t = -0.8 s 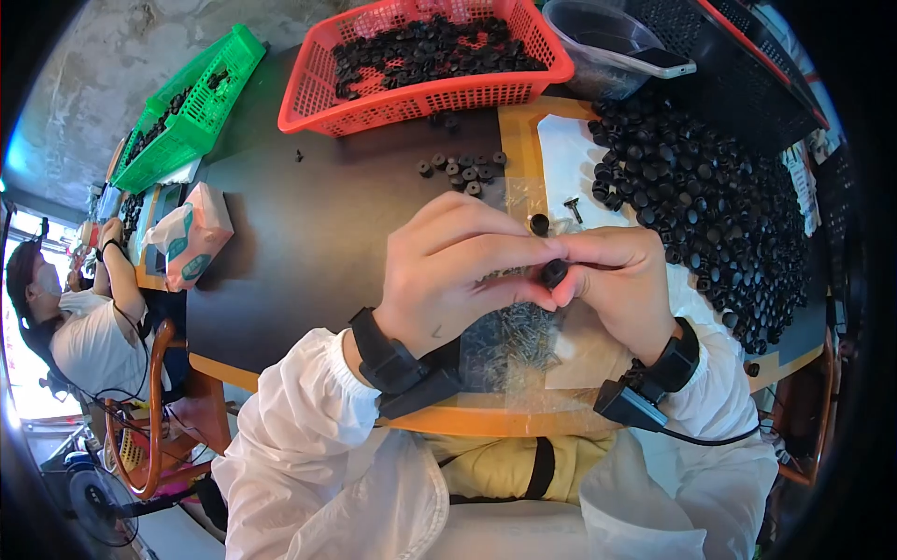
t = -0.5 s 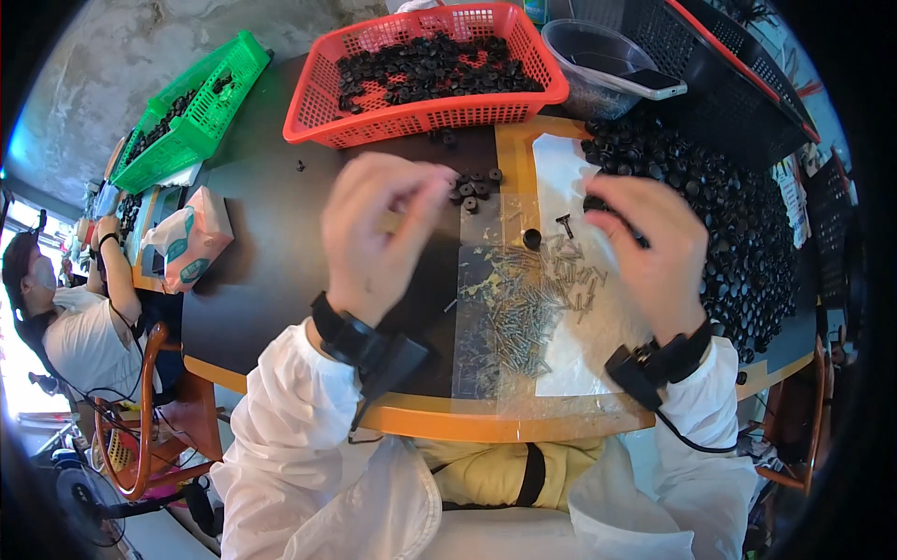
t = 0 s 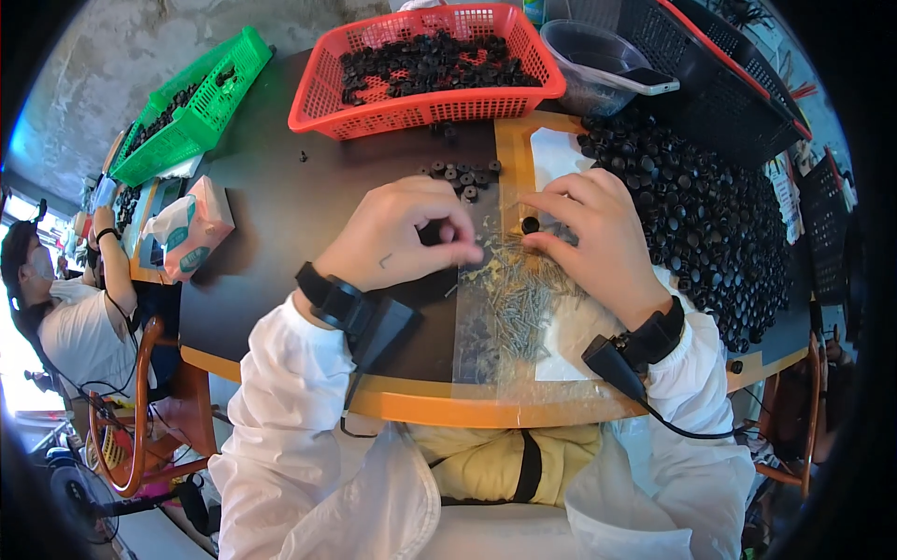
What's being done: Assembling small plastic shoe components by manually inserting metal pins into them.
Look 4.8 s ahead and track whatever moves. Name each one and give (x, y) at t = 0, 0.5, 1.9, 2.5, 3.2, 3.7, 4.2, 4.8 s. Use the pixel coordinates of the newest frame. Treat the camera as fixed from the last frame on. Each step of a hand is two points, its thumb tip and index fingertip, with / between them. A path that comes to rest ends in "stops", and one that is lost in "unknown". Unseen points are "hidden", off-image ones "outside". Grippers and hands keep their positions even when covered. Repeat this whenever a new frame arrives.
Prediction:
black hollow plastic cap: (530, 224) (544, 216) hidden (559, 197) (559, 197) (557, 199) (530, 203) (537, 221)
small black plastic ring insert: (469, 193) (469, 193) (553, 205) (531, 234) (533, 237) (600, 166) (558, 208) (546, 220)
small metal pin: (451, 290) hidden (529, 204) (525, 230) (576, 188) (606, 163) (561, 205) hidden
left hand: (465, 247)/(458, 230) (455, 287)/(447, 271) (506, 234)/(513, 198) (511, 239)/(497, 183) (511, 254)/(493, 190) (546, 220)/(542, 193) (521, 223)/(526, 187) (531, 241)/(530, 209)
right hand: (545, 234)/(540, 199) (552, 230)/(546, 205) (548, 233)/(543, 199) (536, 249)/(530, 213) (537, 254)/(535, 228) (612, 172)/(595, 154) (562, 223)/(559, 196) (550, 240)/(549, 212)

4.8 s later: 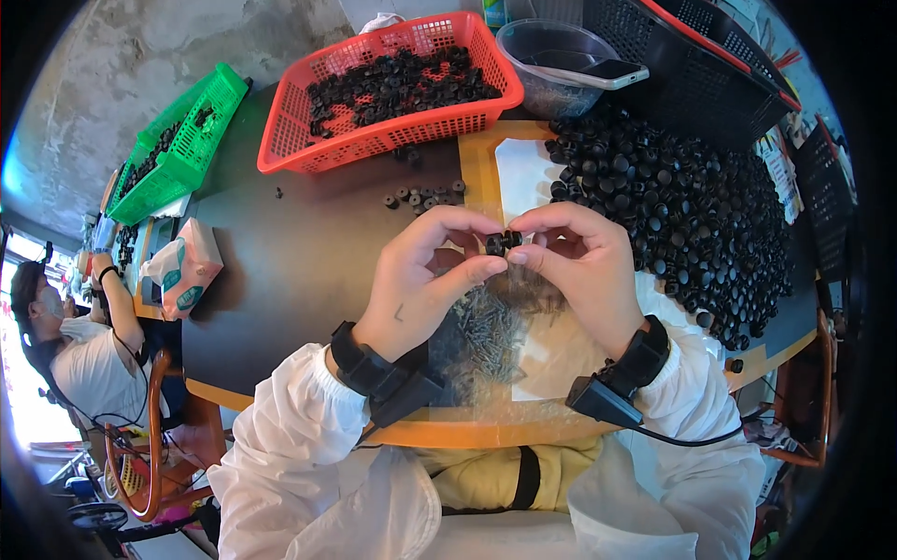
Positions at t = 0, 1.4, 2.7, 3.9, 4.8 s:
black hollow plastic cap: (495, 245) (501, 264) (504, 272) (519, 295) hidden
small black plastic ring insert: (512, 239) (517, 265) (521, 274) hidden hidden
left hand: (496, 263)/(494, 230) (495, 281)/(493, 243) (484, 275)/(502, 250) (506, 305)/(513, 281) (459, 227)/(395, 156)
right hand: (516, 259)/(513, 231) (510, 283)/(518, 252) (521, 287)/(531, 269) (517, 312)/(506, 278) (679, 172)/(687, 141)

